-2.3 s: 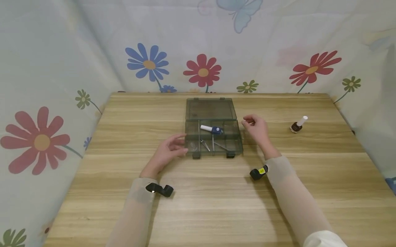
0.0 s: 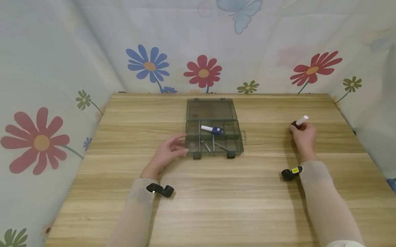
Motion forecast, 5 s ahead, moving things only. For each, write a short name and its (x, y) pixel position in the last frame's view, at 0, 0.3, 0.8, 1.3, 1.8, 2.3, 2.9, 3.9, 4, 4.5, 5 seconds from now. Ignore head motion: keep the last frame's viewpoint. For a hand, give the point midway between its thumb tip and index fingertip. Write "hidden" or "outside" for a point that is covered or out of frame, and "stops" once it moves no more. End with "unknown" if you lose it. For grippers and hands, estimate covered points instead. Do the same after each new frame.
dark red nail polish bottle with white cap: (299, 123) (288, 118) (254, 114) (232, 121) (225, 126) stops
left hand: (183, 142) (183, 142) (183, 142) (183, 142) (183, 142) (183, 141) (178, 121) (177, 103) (177, 101) (177, 101) (184, 121)
right hand: (288, 124) (276, 121) (250, 120) (231, 124) (225, 128) (227, 123) (232, 114) (234, 100) (235, 99) (242, 97) (237, 120)

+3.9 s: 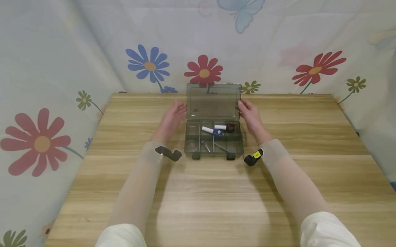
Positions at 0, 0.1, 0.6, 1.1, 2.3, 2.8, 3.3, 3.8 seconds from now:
translucent gray organizer box with hinged lid: (214, 122) (214, 122) (214, 126) (213, 137) stops
left hand: (177, 103) (178, 102) (177, 102) (184, 122) (188, 148) (188, 147) (191, 148) (192, 146)
right hand: (235, 101) (236, 99) (243, 98) (238, 121) (230, 149) (227, 146) (224, 148) (223, 148)

